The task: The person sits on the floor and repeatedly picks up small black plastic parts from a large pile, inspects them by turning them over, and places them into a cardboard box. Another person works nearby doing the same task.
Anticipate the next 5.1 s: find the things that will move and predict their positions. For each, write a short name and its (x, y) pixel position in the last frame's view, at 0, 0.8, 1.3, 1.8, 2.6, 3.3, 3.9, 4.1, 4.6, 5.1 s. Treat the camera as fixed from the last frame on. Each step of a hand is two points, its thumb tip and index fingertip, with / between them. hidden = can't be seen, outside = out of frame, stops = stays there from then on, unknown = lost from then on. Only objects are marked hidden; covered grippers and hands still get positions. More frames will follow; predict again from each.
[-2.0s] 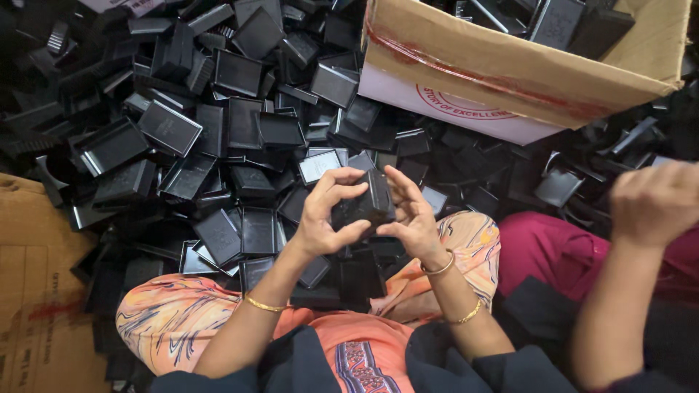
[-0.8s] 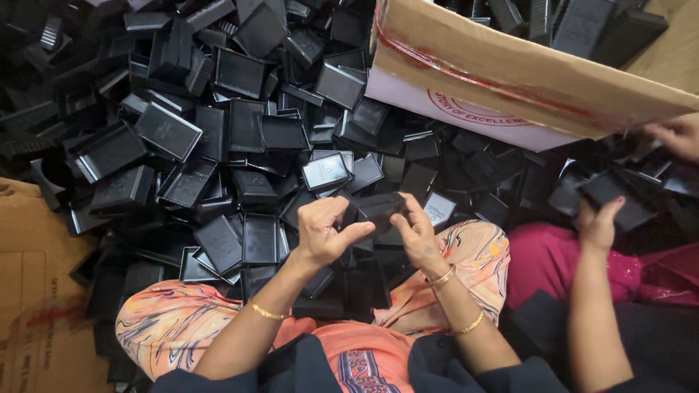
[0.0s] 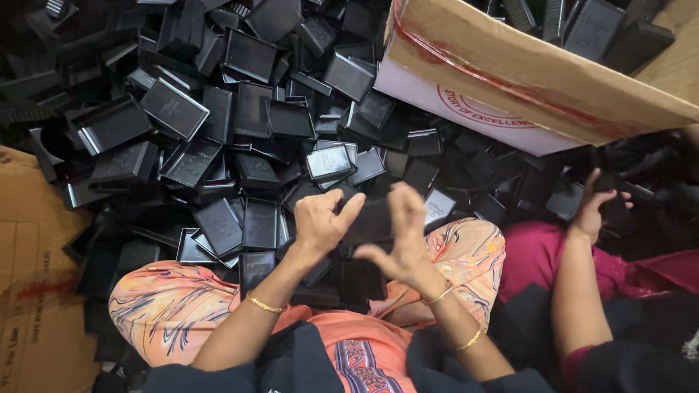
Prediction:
black plastic ribbed case half: (355, 213) (320, 195) (395, 222) (452, 139) hidden hidden hidden hidden hidden hidden
black plastic case tray: (375, 221) (422, 236) (406, 218) (460, 139) hidden hidden hidden hidden hidden hidden
black plastic ribbed case half: hidden hidden hidden hidden (255, 151) (343, 219) (359, 206) (354, 214) (362, 227) (372, 203)
black plastic case tray: hidden hidden hidden hidden (327, 138) (371, 214) (387, 203) (384, 206) (383, 223) (375, 199)
left hand: (367, 204)/(345, 212) (351, 240)/(333, 189) (392, 267)/(393, 215) (340, 184)/(346, 157) (256, 180)/(247, 142) (339, 229)/(343, 186) (361, 242)/(354, 197) (361, 244)/(354, 205) (347, 260)/(365, 218) (345, 216)/(349, 185)
right hand: (370, 242)/(399, 198) (404, 268)/(448, 200) (389, 257)/(406, 186) (489, 155)/(495, 136) (315, 158)/(329, 144) (369, 250)/(373, 187) (371, 236)/(394, 179) (370, 242)/(395, 184) (366, 254)/(391, 193) (423, 203)/(419, 182)

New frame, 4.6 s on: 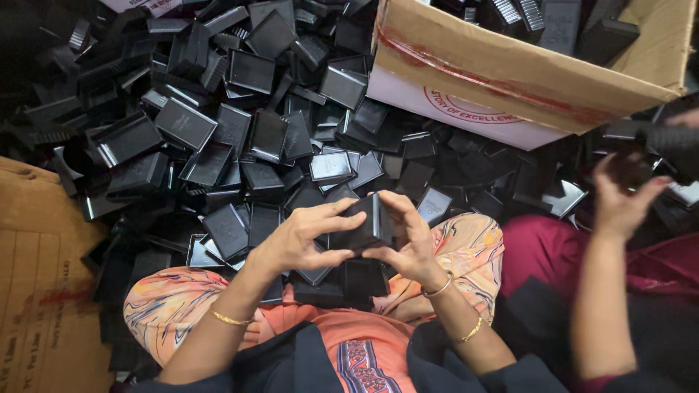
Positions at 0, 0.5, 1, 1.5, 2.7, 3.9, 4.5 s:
black plastic ribbed case half: (358, 225) (368, 202) hidden hidden hidden hidden hidden
black plastic case tray: (379, 221) (370, 198) hidden hidden hidden hidden hidden
black plastic ribbed case half: (230, 128) (230, 128) (234, 137) (254, 187) (359, 184) hidden hidden
black plastic case tray: hidden hidden hidden (299, 149) (370, 183) hidden hidden
black plastic ribbed case half: hidden hidden hidden hidden hidden (261, 137) (353, 182)
black plastic case tray: hidden hidden hidden hidden hidden (355, 176) (369, 183)
left hand: (346, 257)/(361, 215) (343, 216)/(345, 186) (285, 154)/(276, 128) (255, 202)/(229, 193) (357, 219)/(346, 184) (281, 151)/(255, 131) (356, 208)/(344, 171)
right hand: (365, 252)/(385, 191) (416, 200)/(410, 178) (338, 156)/(337, 132) (291, 168)/(295, 129) (380, 202)/(389, 165) (354, 195)/(365, 175) (361, 211)/(369, 157)

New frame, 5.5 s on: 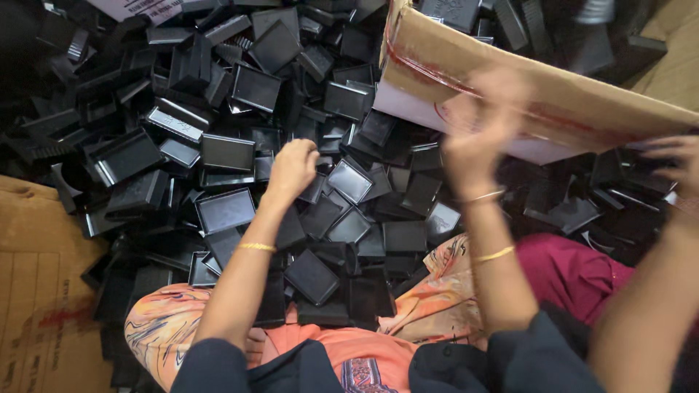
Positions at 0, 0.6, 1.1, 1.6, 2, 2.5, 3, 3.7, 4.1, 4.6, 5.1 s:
black plastic ribbed case half: hidden hidden (305, 219) (362, 201) (373, 212) (386, 198) hidden hidden hidden hidden hidden
black plastic case tray: hidden hidden (335, 210) (389, 205) (398, 210) (389, 191) hidden hidden hidden hidden hidden
black plastic embossed case lid: (228, 153) (228, 153) (228, 153) (228, 153) (228, 153) (228, 153) (265, 147) (306, 155) (257, 163) (311, 191) (332, 221)
black plastic case tray: hidden hidden hidden hidden hidden hidden hidden hidden hidden (352, 194) (377, 204)
left hand: (317, 153)/(314, 146) (313, 177)/(307, 168) (320, 193)/(321, 172) (353, 223)/(357, 192) (371, 244)/(379, 205) (370, 229)/(366, 194) (292, 150)/(293, 127) (309, 176)/(295, 143) (267, 184)/(238, 160) (315, 216)/(309, 183) (331, 247)/(340, 209)
right hand: (451, 109)/(486, 95) (324, 210)/(325, 176) (339, 223)/(349, 216) (384, 232)/(399, 184) (390, 243)/(406, 179) (405, 208)/(414, 168) (482, 89)/(542, 69) (375, 198)/(381, 176) (300, 190)/(297, 151) (352, 222)/(338, 173) (375, 237)/(373, 172)

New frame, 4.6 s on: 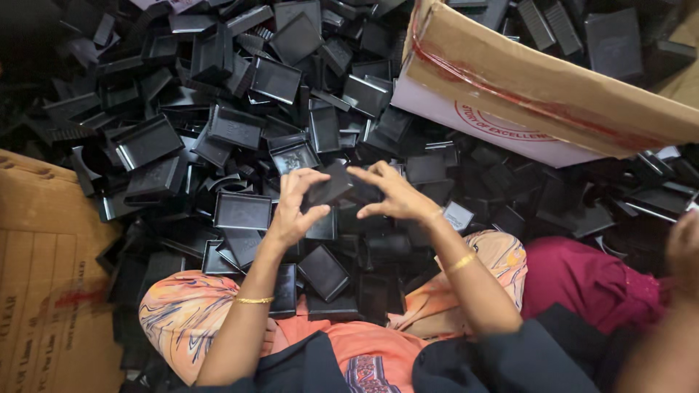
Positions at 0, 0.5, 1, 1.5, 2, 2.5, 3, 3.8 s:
black plastic embossed case lid: (329, 186) (355, 217) (380, 214) (416, 137) hidden hidden hidden hidden
black plastic case tray: (364, 190) (391, 201) (386, 198) (419, 135) hidden hidden hidden hidden
black plastic ribbed case half: hidden hidden hidden hidden (283, 136) (275, 147) (368, 191) (382, 195)
black plastic case tray: hidden hidden hidden (363, 207) (355, 211) (351, 200) (395, 184) (390, 194)
left hand: (327, 211)/(323, 178) (343, 242)/(356, 204) (365, 244)/(378, 202) (335, 184)/(332, 155) (298, 175)/(313, 144) (302, 147)/(264, 124) (371, 228)/(360, 177) (373, 224)/(362, 186)
right hand: (363, 218)/(351, 169) (387, 234)/(389, 169) (379, 237)/(397, 168) (455, 156)/(472, 134) (370, 231)/(361, 203) (352, 219)/(354, 184) (387, 215)/(401, 153) (394, 200)/(409, 158)

